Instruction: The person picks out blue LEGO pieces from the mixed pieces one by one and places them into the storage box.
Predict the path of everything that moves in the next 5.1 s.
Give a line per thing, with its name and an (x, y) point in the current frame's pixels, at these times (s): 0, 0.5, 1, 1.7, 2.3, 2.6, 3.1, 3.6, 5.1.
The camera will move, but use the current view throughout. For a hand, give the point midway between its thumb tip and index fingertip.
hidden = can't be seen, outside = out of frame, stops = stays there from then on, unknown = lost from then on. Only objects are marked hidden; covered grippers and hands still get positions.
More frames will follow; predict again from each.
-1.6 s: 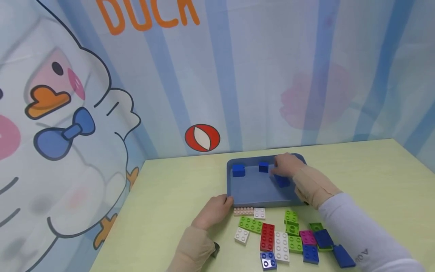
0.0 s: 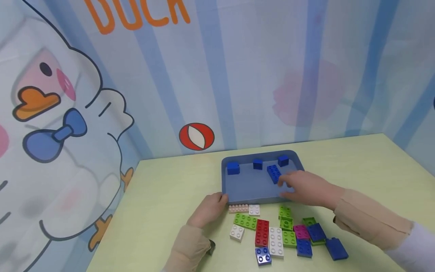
small square blue LEGO brick: (316, 232) (316, 232) (316, 232) (316, 232) (316, 233) (317, 231) (320, 224) (320, 217) (274, 184)
right hand: (275, 189) (287, 205) (296, 218) (304, 232) (303, 231) (303, 230) (306, 224) (307, 217) (264, 182)

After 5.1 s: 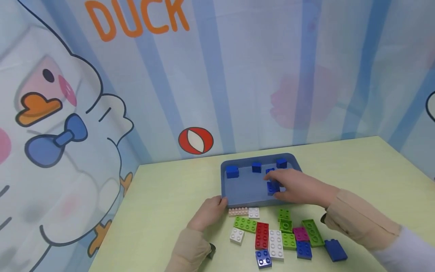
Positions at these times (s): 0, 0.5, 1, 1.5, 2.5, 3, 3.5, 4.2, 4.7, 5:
small square blue LEGO brick: (273, 187) (259, 174) (248, 167) (247, 162) (248, 176) stops
right hand: (264, 184) (251, 173) (241, 166) (240, 162) (243, 172) (244, 175) (244, 175) (248, 172) (253, 177) (258, 183)

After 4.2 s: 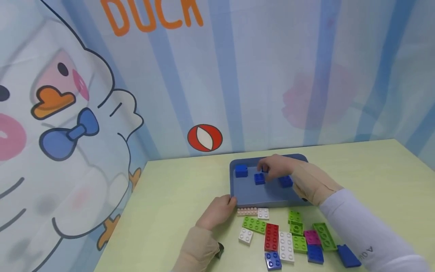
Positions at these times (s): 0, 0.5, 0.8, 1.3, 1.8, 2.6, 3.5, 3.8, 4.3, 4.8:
tall narrow blue LEGO brick: (348, 256) (348, 256) (348, 256) (348, 256) (348, 256) (348, 256) (353, 259) (375, 269) stops
right hand: (257, 172) (263, 178) (269, 184) (288, 193) (305, 204) (320, 226) (326, 233) (330, 239) (331, 240) (339, 247)

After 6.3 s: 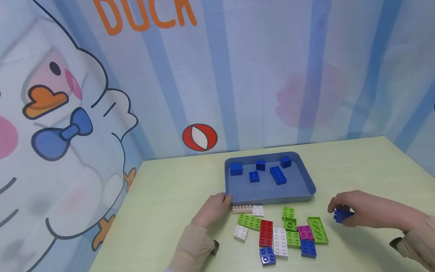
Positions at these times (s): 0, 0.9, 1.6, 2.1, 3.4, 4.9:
tall narrow blue LEGO brick: (343, 216) (304, 179) (298, 186) (298, 188) stops
right hand: (325, 213) (292, 178) (288, 183) (287, 185) (300, 188) (296, 238)

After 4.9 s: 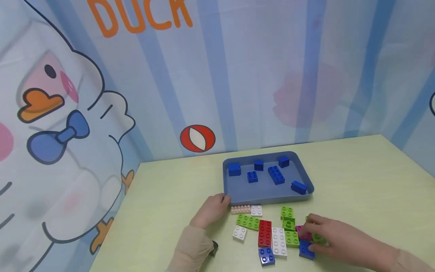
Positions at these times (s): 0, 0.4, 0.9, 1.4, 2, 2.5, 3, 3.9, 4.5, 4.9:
small square blue LEGO brick: (307, 249) (307, 247) (307, 250) (307, 251) (308, 249) (315, 235) (316, 229) (297, 183) (283, 175) (275, 176)
right hand: (294, 237) (291, 246) (290, 248) (290, 247) (291, 247) (298, 232) (300, 227) (284, 184) (273, 176) (264, 177)

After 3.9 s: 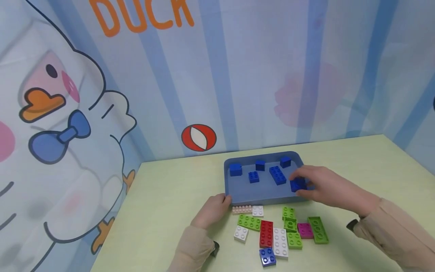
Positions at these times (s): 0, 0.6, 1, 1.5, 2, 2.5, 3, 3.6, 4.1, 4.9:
small square blue LEGO brick: (298, 184) (285, 175) (276, 176) (271, 183) (269, 186) stops
right hand: (286, 185) (274, 176) (266, 177) (263, 182) (260, 185) (261, 185) (261, 186) (258, 182) (249, 196) (252, 237)

